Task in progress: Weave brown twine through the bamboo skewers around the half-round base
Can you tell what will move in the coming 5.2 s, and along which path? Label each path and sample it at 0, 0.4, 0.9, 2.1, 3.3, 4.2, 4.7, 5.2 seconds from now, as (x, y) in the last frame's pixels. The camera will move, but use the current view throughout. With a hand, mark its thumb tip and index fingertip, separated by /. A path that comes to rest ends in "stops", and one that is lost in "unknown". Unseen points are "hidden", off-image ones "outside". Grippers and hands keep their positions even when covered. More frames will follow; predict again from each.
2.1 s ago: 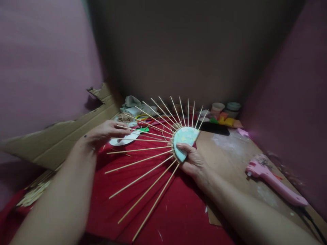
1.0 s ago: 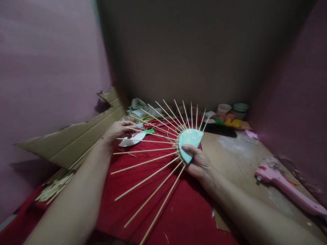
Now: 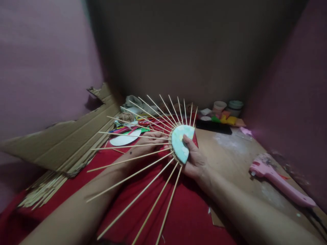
half-round base with bamboo skewers: (181, 140) (180, 143) (180, 141) (175, 141) (175, 140) (179, 176) (179, 178) (171, 171)
brown twine: (169, 140) (166, 143) (161, 141) hidden hidden (180, 137) (183, 141) (185, 145)
left hand: (170, 141)/(170, 142) (173, 137)/(171, 135) (171, 141)/(169, 133) (160, 130)/(170, 127) (158, 131)/(166, 128) (168, 144)/(182, 148) (168, 146)/(186, 150) (165, 142)/(174, 142)
right hand: (181, 136)/(173, 139) (175, 144)/(174, 141) (176, 146)/(177, 142) (167, 150)/(172, 161) unknown

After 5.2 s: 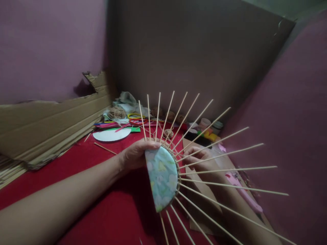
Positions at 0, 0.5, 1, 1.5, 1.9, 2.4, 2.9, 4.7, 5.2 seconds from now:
half-round base with bamboo skewers: (162, 176) (150, 164) (147, 166) (145, 169) (145, 169) (146, 168) (144, 162) (158, 161) (158, 163)
left hand: (161, 146)/(169, 148) (152, 138)/(161, 137) (150, 141)/(159, 137) (152, 143)/(160, 134) (152, 144)/(159, 136) (153, 143)/(159, 136) (149, 138)/(155, 131) (159, 139)/(163, 139) (161, 146)/(167, 146)
right hand: (182, 158)/(184, 159) (197, 159)/(197, 158) (204, 154)/(204, 155) (197, 159)/(198, 159) (211, 144)/(212, 143) (219, 143)/(222, 140) (216, 145)/(217, 144) unknown

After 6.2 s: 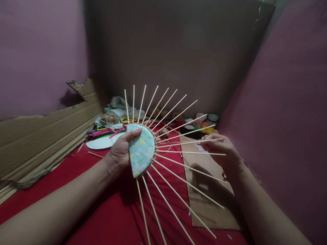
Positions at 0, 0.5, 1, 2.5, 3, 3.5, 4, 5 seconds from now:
half-round base with bamboo skewers: (142, 149) (140, 147) (138, 146) (149, 156) (154, 158) (142, 146) (130, 134) (126, 131)
right hand: (207, 142)/(207, 142) (212, 137)/(219, 142) (214, 135)/(217, 138) (164, 162)/(166, 167) (163, 161)/(166, 161) unknown

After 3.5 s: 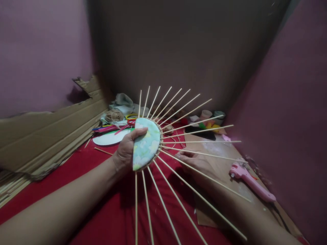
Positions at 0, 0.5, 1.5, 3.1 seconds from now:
half-round base with bamboo skewers: (146, 143) (135, 130) (131, 127) (153, 142)
left hand: (148, 131)/(155, 127) (136, 121)/(140, 115) (131, 117)/(136, 110) (151, 128)/(159, 130)

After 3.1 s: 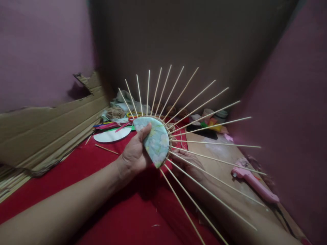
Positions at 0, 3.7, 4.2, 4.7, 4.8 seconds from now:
half-round base with bamboo skewers: (154, 140) (155, 136) (144, 126) (132, 120) (131, 119)
left hand: (152, 125)/(161, 127) (160, 131)/(162, 130) (149, 122)/(150, 118) (140, 116)/(139, 111) (138, 115)/(138, 110)

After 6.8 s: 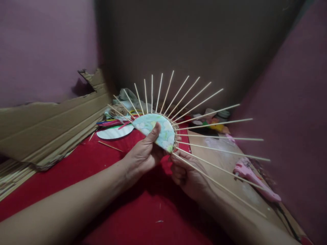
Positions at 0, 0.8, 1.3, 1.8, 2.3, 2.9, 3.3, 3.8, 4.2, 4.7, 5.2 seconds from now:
half-round base with bamboo skewers: (157, 130) (157, 128) (147, 120) (138, 114) (145, 117) (151, 124) (152, 126) (155, 130) (157, 132) (159, 133) (161, 135)
brown twine: (176, 145) (180, 143) (176, 147) (178, 137) (178, 140) (178, 142) (178, 142) (178, 141) (179, 143) (180, 143) (181, 145)
left hand: (163, 124)/(165, 126) (172, 133)/(174, 143) (166, 126)/(165, 131) (158, 119)/(155, 121) (159, 119)/(157, 122) (163, 124)/(162, 128) (164, 127)/(161, 130) (167, 131)/(164, 133) (170, 136)/(169, 136) (172, 138)/(170, 136) (172, 142)/(175, 142)
right hand: (172, 155)/(177, 161) (174, 153)/(176, 156) (174, 155)/(175, 165) (201, 137)/(200, 140) (198, 141)/(199, 148) (191, 150)/(185, 144) (182, 150)/(182, 153) (183, 149)/(182, 149) (180, 146)/(181, 148) (182, 146)/(184, 147) (184, 147)/(186, 148)

